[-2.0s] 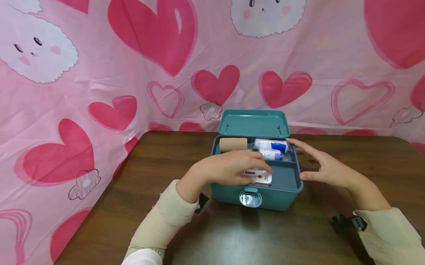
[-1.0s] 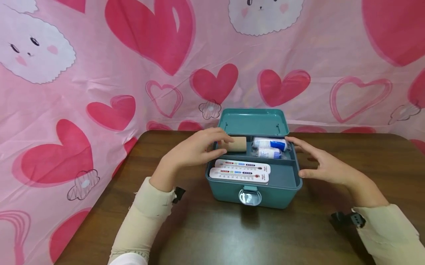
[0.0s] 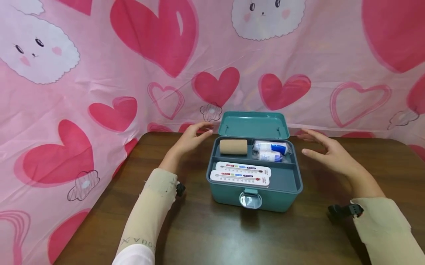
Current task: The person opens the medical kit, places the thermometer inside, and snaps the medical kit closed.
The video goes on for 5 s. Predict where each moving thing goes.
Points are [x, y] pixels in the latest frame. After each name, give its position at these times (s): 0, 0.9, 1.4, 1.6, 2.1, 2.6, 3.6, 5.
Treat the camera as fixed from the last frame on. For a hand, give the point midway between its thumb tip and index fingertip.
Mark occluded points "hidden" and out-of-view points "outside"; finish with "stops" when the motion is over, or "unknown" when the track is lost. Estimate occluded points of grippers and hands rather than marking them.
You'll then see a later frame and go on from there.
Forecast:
teal medical kit box: [254, 166] [254, 166] [254, 166] [254, 166] [254, 163] [255, 159] stops
left hand: [213, 129] [220, 133] [222, 131] [222, 131] [221, 128] [221, 124] [219, 122] [218, 120]
right hand: [303, 141] [289, 134] [288, 131] [288, 130] [288, 126] [290, 123] [291, 121] [293, 120]

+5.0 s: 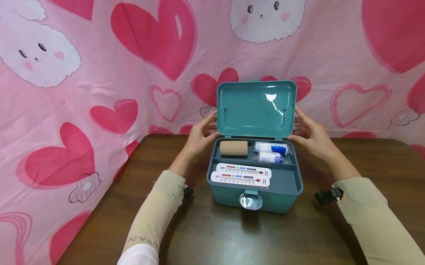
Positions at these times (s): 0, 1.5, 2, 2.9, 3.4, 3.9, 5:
teal medical kit box: [255, 156] [256, 158] [256, 161] [256, 166] [256, 169] stops
left hand: [218, 122] [215, 123] [214, 125] [212, 132] [211, 135] [212, 137] [211, 144]
right hand: [293, 121] [299, 119] [299, 124] [302, 132] [301, 135] [303, 141] [303, 149]

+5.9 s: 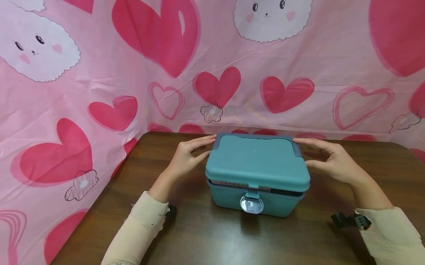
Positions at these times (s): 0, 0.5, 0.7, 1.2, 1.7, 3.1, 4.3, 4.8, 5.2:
teal medical kit box: [257, 172] [256, 172] [256, 172] [256, 173] [256, 173] [258, 162] [255, 160] stops
right hand: [303, 152] [301, 154] [301, 155] [301, 156] [302, 159] [301, 165] [264, 193] [265, 188] [260, 186]

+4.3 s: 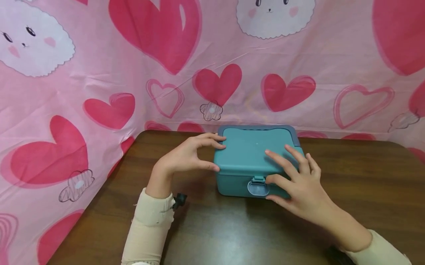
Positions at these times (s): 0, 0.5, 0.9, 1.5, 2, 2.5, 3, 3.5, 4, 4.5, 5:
right hand: [268, 193] [269, 189] [264, 186] stops

